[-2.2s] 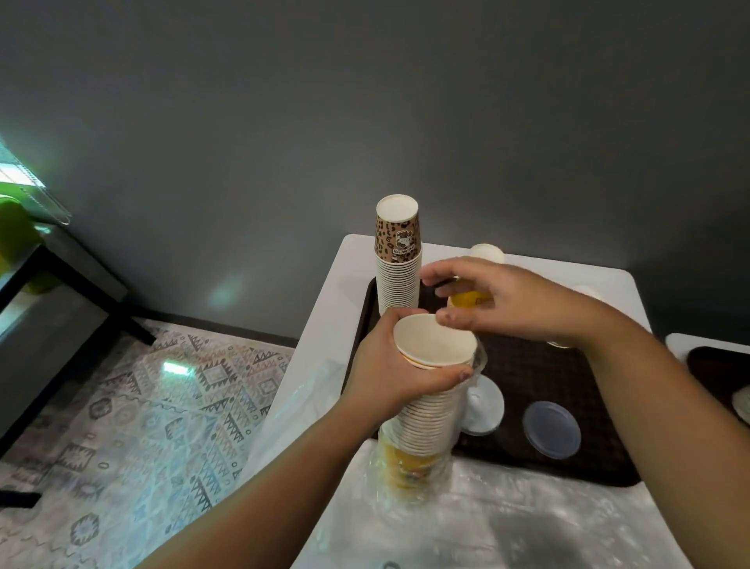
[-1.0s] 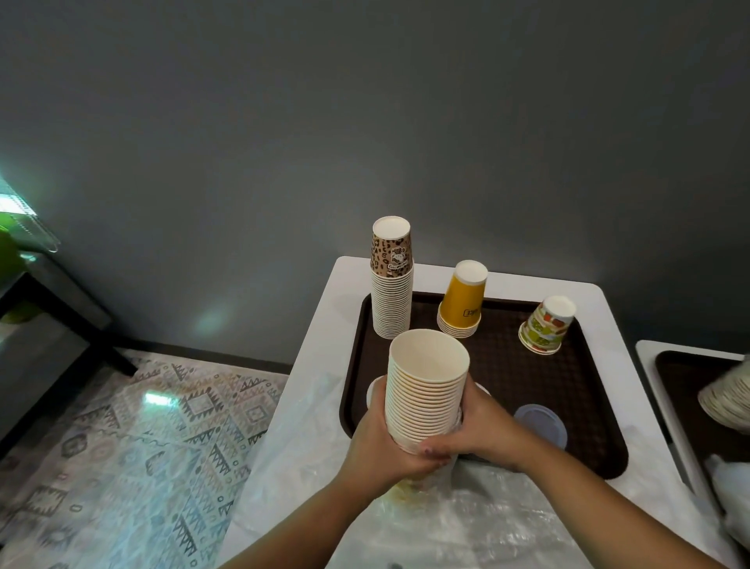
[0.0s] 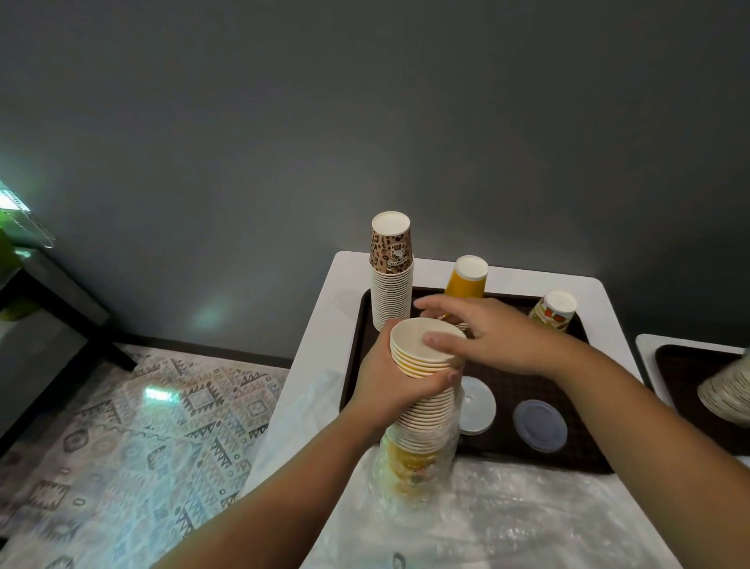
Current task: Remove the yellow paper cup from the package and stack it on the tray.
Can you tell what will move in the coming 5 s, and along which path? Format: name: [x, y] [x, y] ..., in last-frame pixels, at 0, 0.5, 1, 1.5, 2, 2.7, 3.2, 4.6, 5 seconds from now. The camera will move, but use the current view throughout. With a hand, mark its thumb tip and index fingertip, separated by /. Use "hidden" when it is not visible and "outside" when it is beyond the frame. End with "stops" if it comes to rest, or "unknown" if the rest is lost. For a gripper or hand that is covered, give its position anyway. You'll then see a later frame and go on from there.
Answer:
stack of yellow paper cups in plastic sleeve: [420, 417] [425, 420] [425, 411] [426, 402] [428, 397] [428, 411] [425, 423] [429, 405] [430, 414]
yellow paper cup: [427, 341] [438, 334] [457, 300] [493, 232] [468, 278] [474, 268] [474, 268] hidden hidden
yellow paper cup: hidden hidden hidden hidden hidden [442, 332] [436, 336] [469, 275] [476, 271]
left hand: [454, 377]/[425, 329] [467, 373]/[433, 322] [460, 361]/[426, 319] [455, 355]/[420, 313] [456, 357]/[422, 315] [470, 375]/[432, 323] [464, 376]/[429, 322] [464, 359]/[428, 318] [469, 366]/[431, 322]
right hand: [417, 336]/[407, 301] [422, 344]/[395, 277] [486, 333]/[447, 282] [464, 262]/[488, 232] [455, 267]/[486, 232] [420, 340]/[431, 320] [417, 352]/[415, 312] [456, 275]/[470, 237] [440, 278]/[445, 250]

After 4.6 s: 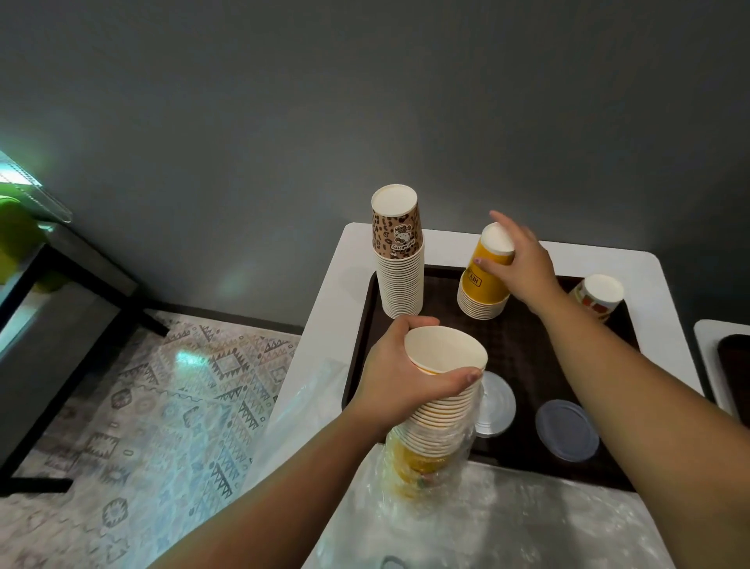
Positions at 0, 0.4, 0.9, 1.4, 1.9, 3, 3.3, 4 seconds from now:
stack of yellow paper cups in plastic sleeve: [430, 425] [431, 436] [429, 453] [429, 454] [430, 444] [431, 444] [432, 449] [431, 460]
yellow paper cup: hidden hidden [436, 373] [480, 351] [506, 244] [491, 260] [499, 260] [499, 260]
yellow paper cup: hidden hidden hidden hidden hidden hidden [449, 379] [470, 369]
left hand: [474, 373]/[434, 319] [480, 382]/[438, 324] [495, 416]/[440, 336] [487, 410]/[437, 346] [476, 392]/[435, 337] [481, 400]/[437, 336] [484, 407]/[440, 345] [489, 410]/[437, 343]
right hand: [476, 257]/[494, 211] [450, 272]/[458, 234] [416, 400]/[431, 353] [525, 360]/[484, 290] [487, 298]/[492, 237] [481, 259]/[509, 197] [431, 355]/[417, 302] [485, 358]/[441, 292]

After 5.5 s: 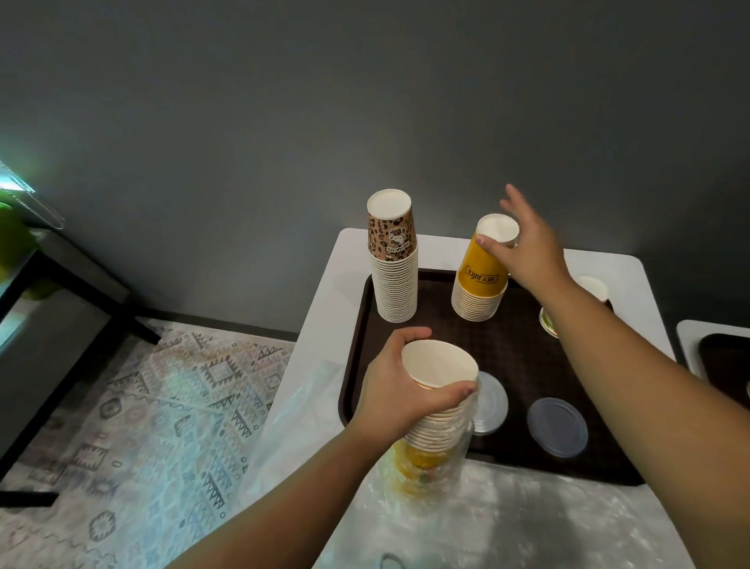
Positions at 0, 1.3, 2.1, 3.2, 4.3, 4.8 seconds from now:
stack of yellow paper cups in plastic sleeve: [425, 428] [422, 449] [429, 431] [434, 454] [424, 450] [431, 452]
yellow paper cup: [439, 365] [467, 339] [528, 177] [487, 261] stops
yellow paper cup: hidden hidden [442, 371] [448, 384] [436, 389] [438, 409]
left hand: [469, 388]/[428, 328] [473, 409]/[427, 347] [468, 395]/[433, 341] [485, 429]/[436, 351] [470, 461]/[423, 365] [454, 501]/[421, 412]
right hand: [476, 233]/[508, 187] [489, 316]/[475, 257] [484, 217]/[527, 162] [432, 424]/[426, 352] [420, 443]/[405, 334] [413, 503]/[435, 390]

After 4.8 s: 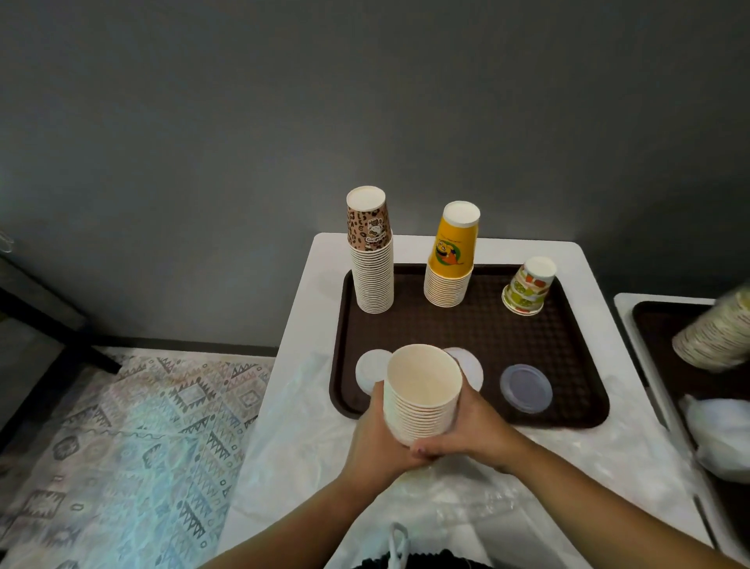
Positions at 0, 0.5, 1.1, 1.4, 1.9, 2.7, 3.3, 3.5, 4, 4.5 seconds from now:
stack of yellow paper cups in plastic sleeve: [421, 413] [412, 422] [422, 424] [421, 421] [424, 411] [423, 398] [422, 404] [423, 404] [422, 416] [420, 414]
yellow paper cup: [423, 375] [412, 379] [421, 364] [428, 347] [464, 322] [468, 179] [456, 228] stops
yellow paper cup: hidden hidden hidden hidden hidden [428, 330] [427, 338] [426, 341] [423, 345] [460, 328]
left hand: [445, 453]/[408, 384] [430, 430]/[389, 341] [456, 404]/[418, 349] [459, 395]/[418, 343] [457, 384]/[418, 338] [454, 377]/[413, 333] [452, 383]/[411, 333] [458, 386]/[415, 333] [453, 388]/[412, 339] [452, 382]/[410, 336]
right hand: [410, 457]/[420, 358] [404, 473]/[400, 404] [412, 390]/[402, 326] [417, 362]/[395, 303] [488, 369]/[448, 310] [441, 216]/[468, 180] [440, 225]/[460, 184] [435, 249]/[445, 199] [408, 373]/[398, 316] [491, 369]/[453, 314]

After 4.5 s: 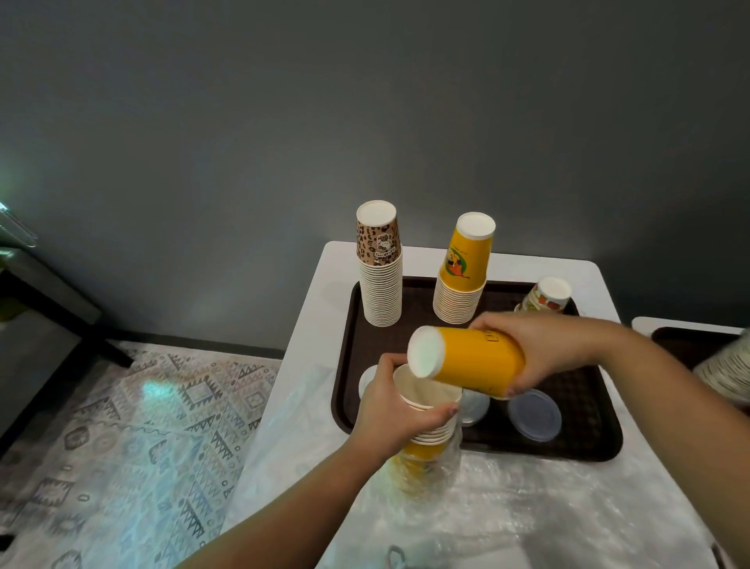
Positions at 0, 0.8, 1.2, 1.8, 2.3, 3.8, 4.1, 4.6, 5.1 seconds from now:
stack of yellow paper cups in plastic sleeve: [422, 439] [424, 427] [423, 426] [429, 432] [427, 447] [430, 429] [430, 431] [430, 437] [432, 452]
yellow paper cup: [466, 358] [481, 195] [467, 239] [465, 247] [465, 247] [465, 247] hidden hidden hidden
yellow paper cup: hidden [426, 381] [426, 382] [433, 389] [425, 388] [478, 200] [469, 242] [472, 237] [472, 237]
left hand: [456, 407]/[415, 356] [456, 401]/[413, 351] [453, 401]/[411, 350] [466, 418]/[417, 353] [470, 429]/[429, 370] [464, 415]/[424, 361] [466, 419]/[424, 362] [465, 436]/[424, 369] [468, 437]/[423, 374]
right hand: [498, 395]/[461, 335] [453, 214]/[490, 189] [451, 228]/[486, 189] [413, 337]/[409, 301] [413, 409]/[401, 345] [449, 227]/[487, 188] [454, 222]/[474, 192] [424, 313]/[423, 265] [426, 424]/[402, 351]

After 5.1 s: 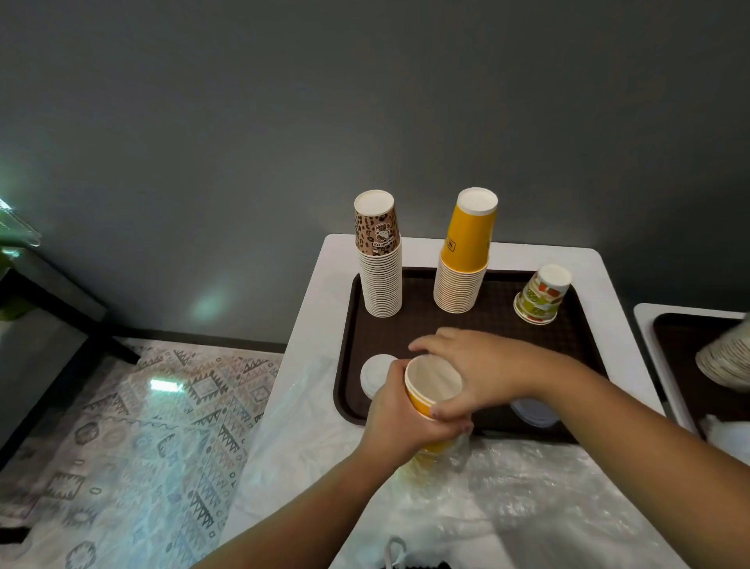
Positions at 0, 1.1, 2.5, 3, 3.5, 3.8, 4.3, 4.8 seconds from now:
stack of yellow paper cups in plastic sleeve: [432, 438] [426, 423] [434, 418] [432, 419] [429, 413] stops
stack of upside-down yellow paper cups: [462, 271] [462, 271] [462, 271] [462, 271] [462, 271] [461, 275] [459, 246] [557, 201]
yellow paper cup: [432, 386] [507, 140] [536, 264] [532, 312] [520, 270] stops
left hand: [468, 423]/[423, 362] [460, 408]/[421, 356] stops
right hand: [425, 410]/[402, 339] [465, 169]/[511, 134] [495, 285]/[545, 259] [498, 328]/[550, 305] [431, 273]/[480, 239] [432, 287]/[476, 241] [440, 243]/[486, 213] [541, 179]/[616, 149]

